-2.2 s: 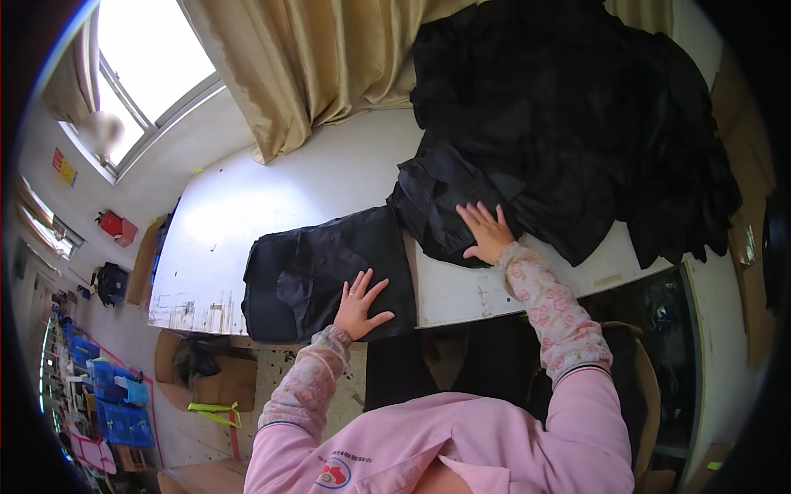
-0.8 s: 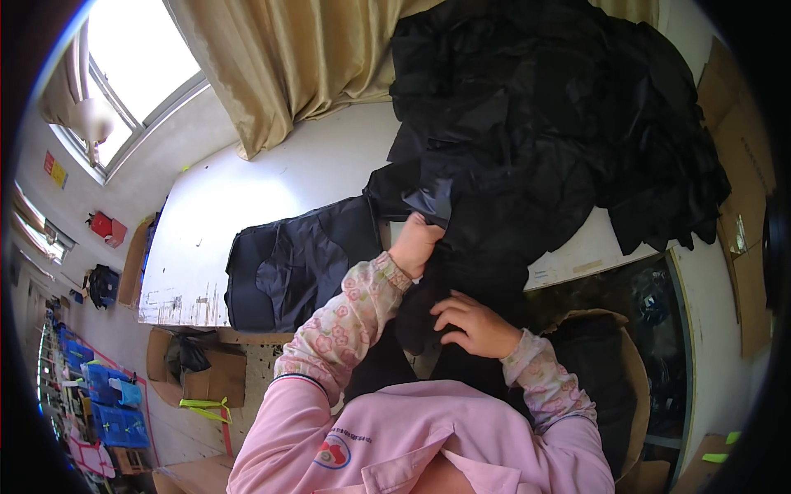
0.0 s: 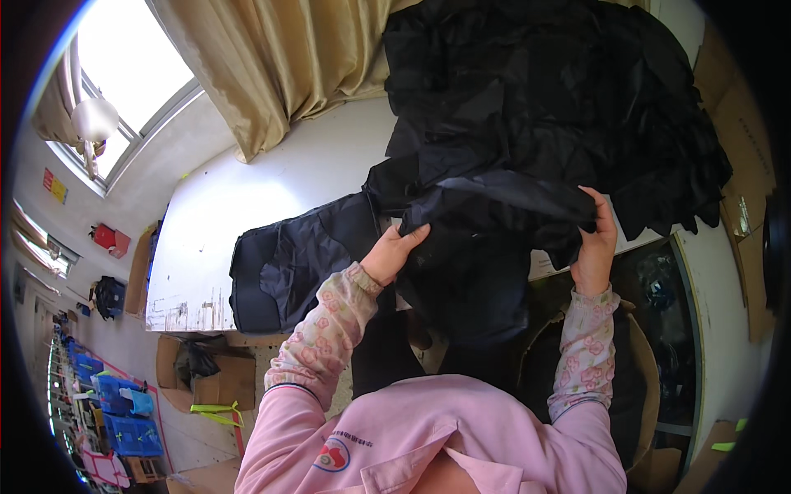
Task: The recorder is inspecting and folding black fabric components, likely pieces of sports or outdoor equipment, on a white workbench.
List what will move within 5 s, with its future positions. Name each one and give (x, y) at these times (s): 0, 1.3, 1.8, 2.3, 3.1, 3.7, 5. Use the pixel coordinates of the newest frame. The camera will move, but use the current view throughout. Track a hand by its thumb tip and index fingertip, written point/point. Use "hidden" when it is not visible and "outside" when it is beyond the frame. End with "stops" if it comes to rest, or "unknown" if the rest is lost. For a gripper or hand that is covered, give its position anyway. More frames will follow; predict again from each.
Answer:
black fabric piece with mesh panel: (482, 247) (437, 261) (420, 269) (463, 206) (444, 246) (492, 162) (409, 224)
left hand: (426, 230)/(434, 228) (387, 172)/(441, 181) (382, 174)/(395, 167) (394, 297)/(405, 273) (418, 256)/(465, 277) (369, 195)/(348, 152) (419, 247)/(423, 248)
right hand: (574, 212)/(579, 188) (471, 230)/(488, 192) (477, 232)/(483, 216) (533, 103)/(520, 105) (511, 193)/(521, 186) (565, 130)/(553, 111) (294, 99)/(308, 100)

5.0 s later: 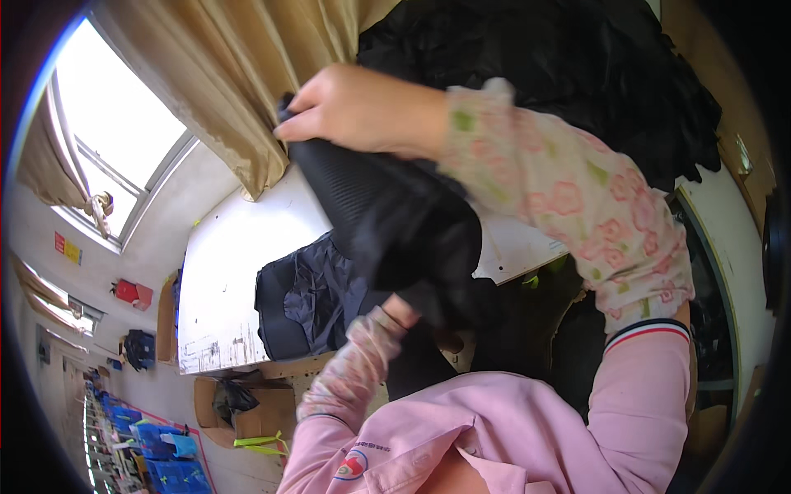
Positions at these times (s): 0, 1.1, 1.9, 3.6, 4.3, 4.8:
black fabric piece with mesh panel: (402, 228) (328, 288) (317, 278) stops
black fabric piece with mesh panel: hidden (431, 188) (505, 220) (485, 242) (473, 184) (457, 257)
left hand: (428, 252)/(433, 252) (262, 293)/(245, 284) (468, 203)/(473, 189) (387, 187)/(414, 194) (476, 258)/(488, 244) (329, 234)/(357, 225)
right hand: (282, 138)/(296, 135) (450, 195)/(461, 201) (522, 189)/(512, 180) (505, 205)/(513, 197) (524, 121)/(526, 124) (569, 169)/(569, 177)

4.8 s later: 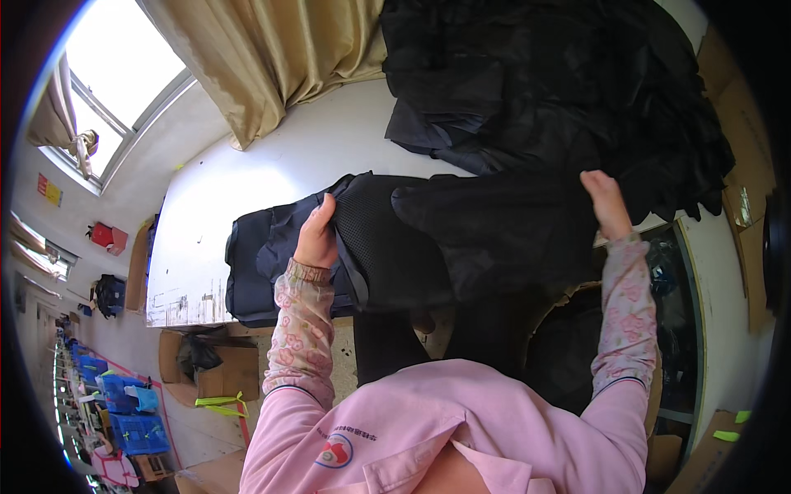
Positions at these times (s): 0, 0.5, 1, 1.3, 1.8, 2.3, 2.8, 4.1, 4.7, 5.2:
black fabric piece with mesh panel: (457, 241) (388, 217) (420, 136) (403, 123) (445, 158) (384, 169) (307, 245) (301, 256) stops
black fabric piece with mesh panel: hidden hidden hidden hidden hidden hidden hidden (460, 237) (452, 260) (500, 270)
left hand: (323, 195)/(355, 189) (384, 238)/(392, 244) (459, 289)/(455, 264) (415, 189)/(410, 174) (436, 243)/(460, 249) (252, 214)/(253, 209) (329, 265)/(317, 230) (448, 234)/(433, 201) (494, 322)/(511, 310) (447, 292)/(439, 213)
right hand: (584, 175)/(582, 182) (307, 52)/(329, 39) (402, 6)/(406, 9) (415, 21)/(428, 22) outside (415, 19)/(403, 19) (375, 243)/(385, 218) (500, 279)/(494, 277) (502, 247)/(491, 230) (528, 218)/(512, 205)

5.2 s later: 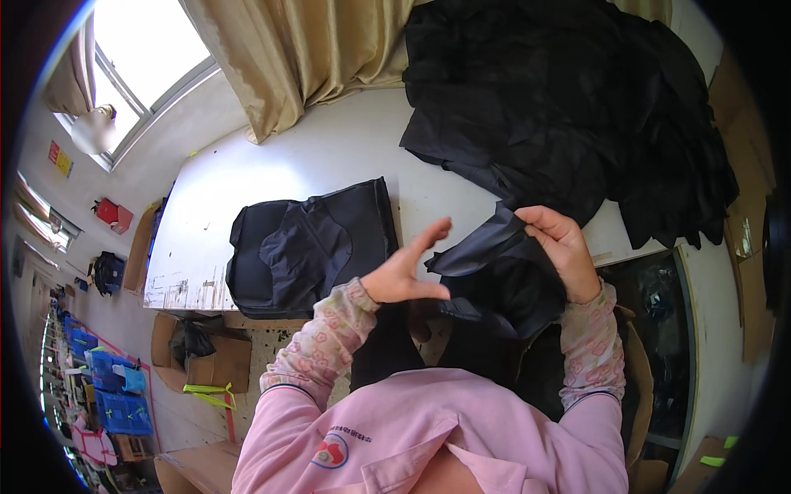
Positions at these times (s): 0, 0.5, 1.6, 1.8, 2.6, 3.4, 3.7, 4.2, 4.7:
black fabric piece with mesh panel: (501, 278) (493, 274) (470, 274) (470, 262) (487, 182) (542, 227) (496, 180) (401, 119) (426, 148)
left hand: (447, 296)/(445, 220) (448, 224)/(469, 209) (414, 192)/(437, 197) (397, 171)/(417, 175) (461, 242)/(489, 238) (360, 189)/(375, 209) (450, 243)/(471, 252) (464, 297)/(473, 295) (422, 156)/(406, 129)
right hand: (530, 230)/(515, 216) (522, 284)/(518, 270) (523, 241)/(526, 225) (516, 231)/(523, 215) (548, 132)/(548, 131) (625, 160)/(606, 151) (475, 71)/(465, 64) (422, 18)/(441, 21) (443, 63)/(454, 62)

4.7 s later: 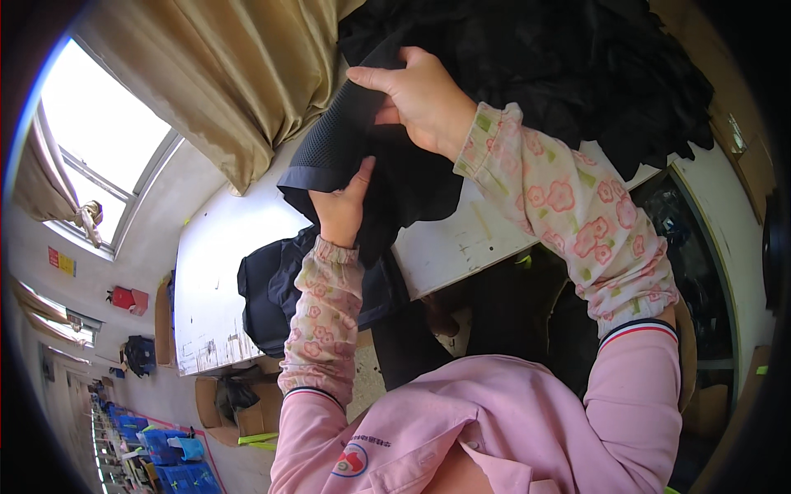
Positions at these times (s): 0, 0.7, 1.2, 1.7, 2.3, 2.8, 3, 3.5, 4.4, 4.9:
black fabric piece with mesh panel: (377, 154) (422, 158) (293, 210) (298, 239) (303, 272) stops
black fabric piece with mesh panel: hidden hidden hidden (411, 129) (411, 129) (411, 129) (376, 115) (408, 145) (323, 135) (416, 204)
left hand: (374, 163)/(352, 143) (382, 229)/(374, 235) (425, 226)/(453, 223) (226, 290)/(226, 288) (393, 290)/(374, 255) unknown
right hand: (355, 72)/(369, 66) (448, 29)/(448, 31) (186, 60)/(192, 71) (345, 207)/(345, 180) (376, 258)/(388, 241) (362, 171)/(368, 180) (390, 151)/(397, 146) (466, 198)/(466, 184) (391, 181)/(381, 170) (506, 147)/(494, 122)

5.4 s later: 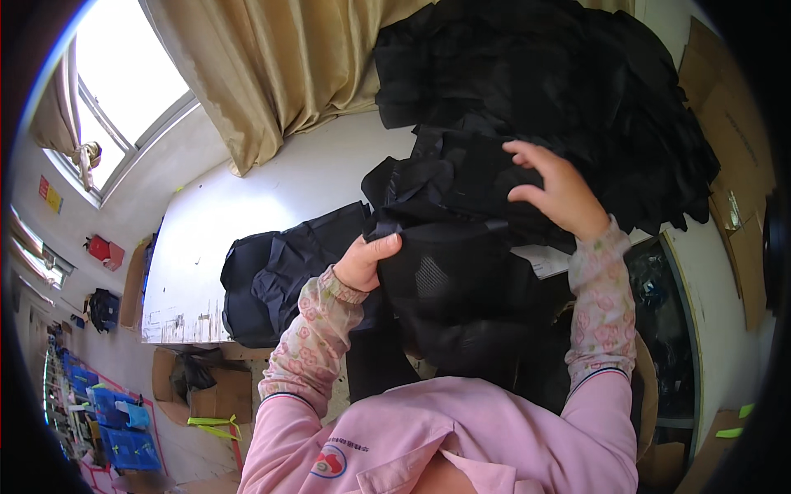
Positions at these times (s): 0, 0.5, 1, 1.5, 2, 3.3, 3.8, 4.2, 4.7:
black fabric piece with mesh panel: (457, 290) (423, 256) (394, 270) (466, 194) (415, 203) (454, 181) (483, 201) (375, 245) (279, 240)
left hand: (391, 243)/(415, 230) (360, 216)/(398, 219) (347, 192)/(369, 201) (418, 307)/(411, 270) (409, 250)/(426, 238) (403, 127)/(387, 105) (318, 93)/(317, 86) (401, 295)/(418, 297) (224, 293)/(221, 282)
right hand: (510, 204)/(504, 158) (544, 182)/(542, 174) (477, 230)/(474, 209) (515, 117)/(512, 119) (500, 132)/(491, 131) (566, 150)/(564, 134) (500, 146)/(488, 141) (266, 124)/(278, 110) (355, 228)/(356, 203)

